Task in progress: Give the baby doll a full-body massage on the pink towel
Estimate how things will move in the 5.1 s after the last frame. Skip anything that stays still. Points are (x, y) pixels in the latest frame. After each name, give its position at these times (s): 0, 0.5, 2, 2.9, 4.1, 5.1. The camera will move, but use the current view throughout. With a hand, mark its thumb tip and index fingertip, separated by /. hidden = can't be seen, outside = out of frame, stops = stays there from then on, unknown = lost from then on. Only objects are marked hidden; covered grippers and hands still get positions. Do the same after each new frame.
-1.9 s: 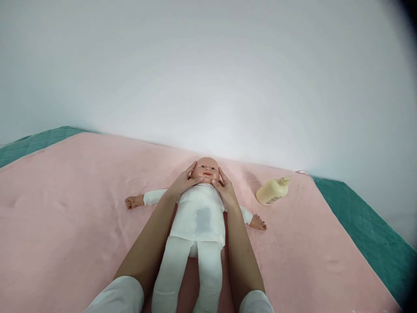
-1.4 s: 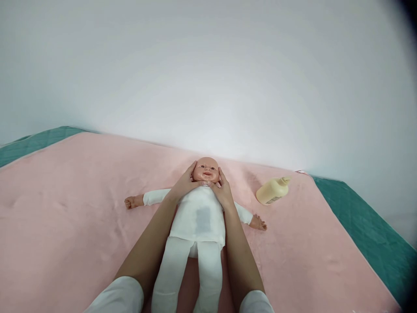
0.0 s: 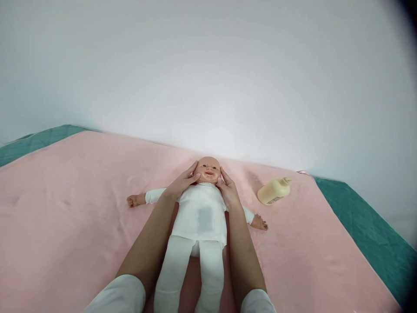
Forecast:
left hand: (202, 172)/(197, 161) (204, 175)/(197, 162) (205, 175)/(198, 161) (202, 171)/(195, 161) (210, 178)/(200, 160) (204, 175)/(197, 161)

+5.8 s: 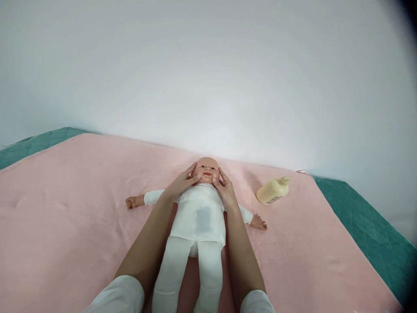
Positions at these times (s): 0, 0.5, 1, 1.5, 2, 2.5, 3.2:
left hand: (202, 174)/(195, 163) (209, 181)/(201, 162) (205, 177)/(197, 163) (202, 175)/(195, 163) (201, 175)/(195, 163) (199, 172)/(196, 163) (197, 169)/(197, 162)

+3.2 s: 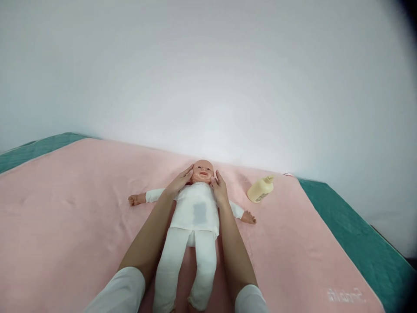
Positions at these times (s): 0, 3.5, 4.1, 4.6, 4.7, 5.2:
left hand: (194, 169)/(194, 165) (212, 189)/(214, 166) (211, 190)/(209, 170) (241, 222)/(236, 187) (245, 227)/(237, 189) (199, 202)/(206, 199)

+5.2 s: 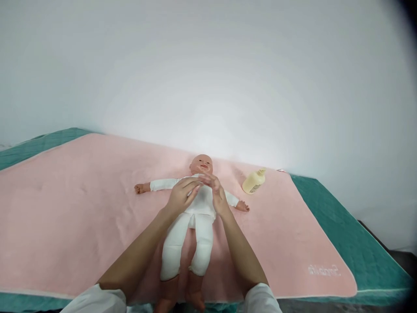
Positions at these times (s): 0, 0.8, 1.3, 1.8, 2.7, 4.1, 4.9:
left hand: (198, 187)/(204, 186) (190, 186)/(187, 194) (192, 187)/(189, 194) (202, 202)/(206, 211) (197, 191)/(201, 181) (184, 185)/(188, 178) (185, 186)/(188, 178)
right hand: (217, 187)/(203, 174) (193, 201)/(192, 186) (204, 194)/(209, 183) (208, 193)/(211, 184) unknown

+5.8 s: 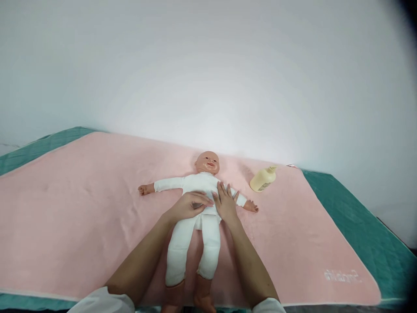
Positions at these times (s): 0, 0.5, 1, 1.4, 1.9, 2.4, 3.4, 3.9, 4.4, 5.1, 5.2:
left hand: (208, 205)/(213, 209) (206, 204)/(214, 201) (203, 195)/(206, 183) (193, 187)/(198, 177) (190, 185)/(194, 177) (190, 186)/(194, 177) (192, 186)/(195, 177) (194, 188)/(198, 178) (206, 206)/(213, 197) (188, 185)/(192, 177) (186, 185)/(190, 177)
right hand: (213, 192)/(218, 182) (217, 192)/(218, 183) (217, 192)/(218, 183) (217, 192)/(218, 183) (217, 191)/(221, 179) (201, 214)/(194, 202) (210, 195)/(214, 182) (214, 193)/(218, 183) unknown

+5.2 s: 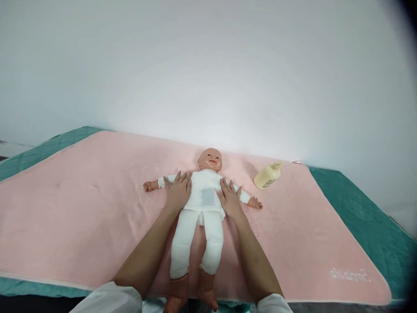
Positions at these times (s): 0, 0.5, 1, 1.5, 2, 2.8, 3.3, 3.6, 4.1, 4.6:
left hand: (189, 181)/(193, 174) (189, 182)/(193, 174) (190, 182)/(192, 174) (190, 182)/(192, 174) (190, 182)/(192, 174) (190, 182)/(193, 174) (189, 183)/(193, 174) (180, 189)/(181, 180) (143, 202)/(136, 197) (143, 189)/(139, 185)
right hand: (217, 190)/(220, 179) (202, 217)/(191, 208) (205, 202)/(200, 188) unknown

